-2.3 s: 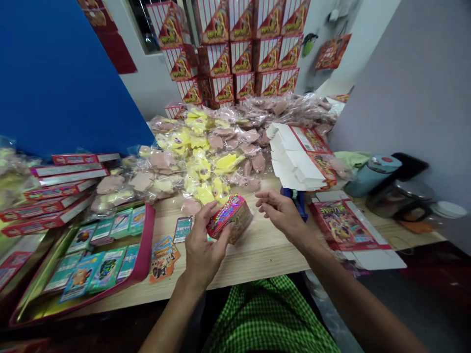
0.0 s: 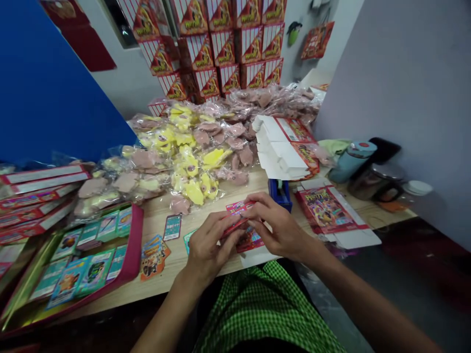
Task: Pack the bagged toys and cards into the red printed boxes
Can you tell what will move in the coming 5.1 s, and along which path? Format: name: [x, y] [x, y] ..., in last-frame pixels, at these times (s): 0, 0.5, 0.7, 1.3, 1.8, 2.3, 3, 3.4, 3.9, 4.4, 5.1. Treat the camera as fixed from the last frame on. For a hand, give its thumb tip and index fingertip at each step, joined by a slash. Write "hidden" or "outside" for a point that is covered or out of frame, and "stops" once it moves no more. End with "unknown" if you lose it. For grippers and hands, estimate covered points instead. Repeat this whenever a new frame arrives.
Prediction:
red printed toy box: [252, 243] [252, 243] [252, 243] [252, 243] [252, 243] [252, 243] [252, 243] [251, 233] [255, 214] [251, 223] [239, 217]
red printed toy box: [235, 220] [225, 227] [222, 231] [224, 222] [127, 176] [117, 170] [119, 174] stops
bagged pink toy: hidden hidden hidden hidden hidden hidden [242, 206] [301, 181] [314, 184] [271, 214] hidden
left hand: [239, 231]/[242, 218] [232, 228]/[229, 219] [230, 231]/[228, 224] [220, 230]/[209, 211] [107, 186]/[96, 184] [142, 180]/[113, 173] [225, 186]/[224, 192] [237, 227]/[256, 211] [256, 245]/[257, 198] [265, 236]/[246, 194] [265, 233]/[219, 199]
right hand: [255, 222]/[243, 221] [240, 224]/[238, 228] [236, 224]/[234, 223] [241, 213]/[222, 211] [259, 183]/[252, 181] unknown

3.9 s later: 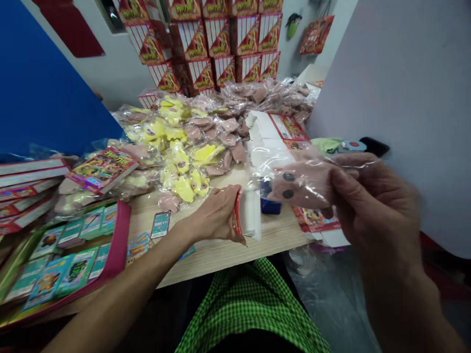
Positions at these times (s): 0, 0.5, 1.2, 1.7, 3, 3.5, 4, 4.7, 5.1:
red printed toy box: [241, 214] [235, 223] [225, 217] [235, 233] [234, 243] [234, 243] [234, 243] [235, 241] [195, 215]
bagged pink toy: [298, 184] [254, 215] hidden hidden hidden hidden hidden hidden hidden
orange trading card: [138, 249] [138, 249] [138, 249] [138, 249] [195, 228] [200, 222] [196, 220] [235, 177] hidden
teal holographic trading card: [187, 252] [187, 252] [187, 252] [187, 252] [168, 226] [166, 232] [171, 232] [246, 180] [217, 185]
left hand: [243, 244]/[246, 196] [251, 235]/[232, 193] [252, 233]/[205, 198] [237, 222]/[206, 204] [171, 233]/[155, 222] [161, 234]/[157, 230] [156, 233]/[162, 238] [244, 219]/[232, 209] [203, 211]/[205, 216]
right hand: [325, 172]/[325, 167] [269, 209]/[259, 213] [256, 228]/[235, 213] [258, 203]/[252, 207] [205, 227]/[203, 231] [205, 218]/[207, 225] [203, 214]/[199, 218] [252, 175]/[252, 178] [230, 179]/[212, 174]

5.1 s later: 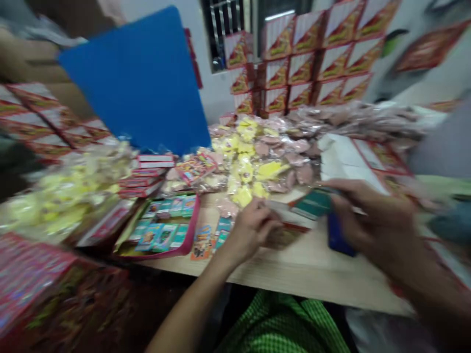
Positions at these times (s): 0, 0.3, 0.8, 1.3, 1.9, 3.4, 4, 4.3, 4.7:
red printed toy box: [283, 226] [275, 227] [272, 227] [270, 226] [273, 222] [274, 221] [275, 222] [277, 237] [274, 247]
teal holographic trading card: [313, 204] [288, 211] [275, 215] hidden hidden hidden hidden hidden hidden
left hand: [280, 225]/[280, 229] [264, 227]/[264, 232] [266, 227]/[264, 232] [264, 225]/[263, 229] [262, 222]/[254, 211] [264, 222]/[264, 212] [266, 225]/[257, 205] [261, 241]/[251, 244] [258, 256]/[264, 243]
right hand: [328, 201]/[306, 192] [298, 211]/[281, 204] [285, 214]/[277, 212] [291, 217]/[274, 210] [303, 225]/[290, 211] [297, 227]/[289, 223] [297, 218]/[289, 218] [297, 222]/[291, 228] [299, 238]/[290, 241]

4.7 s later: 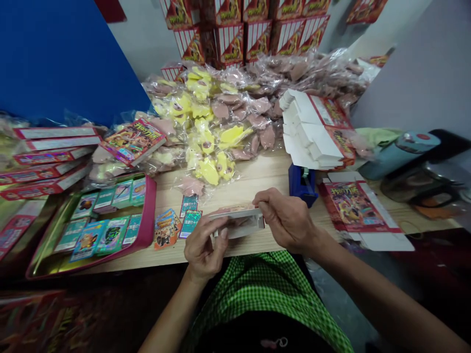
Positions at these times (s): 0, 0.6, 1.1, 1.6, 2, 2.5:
red printed toy box: [237, 222] [234, 194] [236, 194] [245, 192] [272, 193] [271, 193]
left hand: [224, 231]/[227, 218] [220, 193]/[227, 188] [227, 197]/[234, 187] [233, 195]/[243, 187] [265, 198]/[270, 194] [263, 199]/[270, 195]
right hand: [263, 206]/[254, 210] [252, 186]/[243, 183] [253, 192]/[245, 189] [275, 189]/[260, 186] [313, 190]/[312, 195] [318, 202]/[319, 212]

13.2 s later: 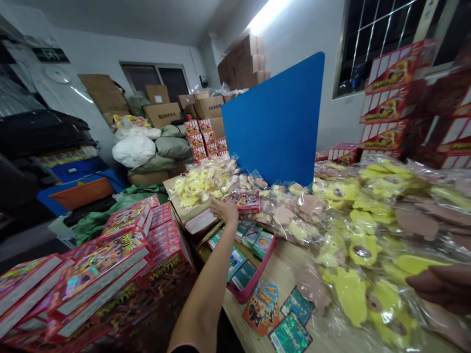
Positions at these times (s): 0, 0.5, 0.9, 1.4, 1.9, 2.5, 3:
red printed toy box: [243, 203] [233, 199] outside outside outside outside outside
left hand: [236, 196]/[228, 193] [221, 204]/[209, 195] outside outside unknown

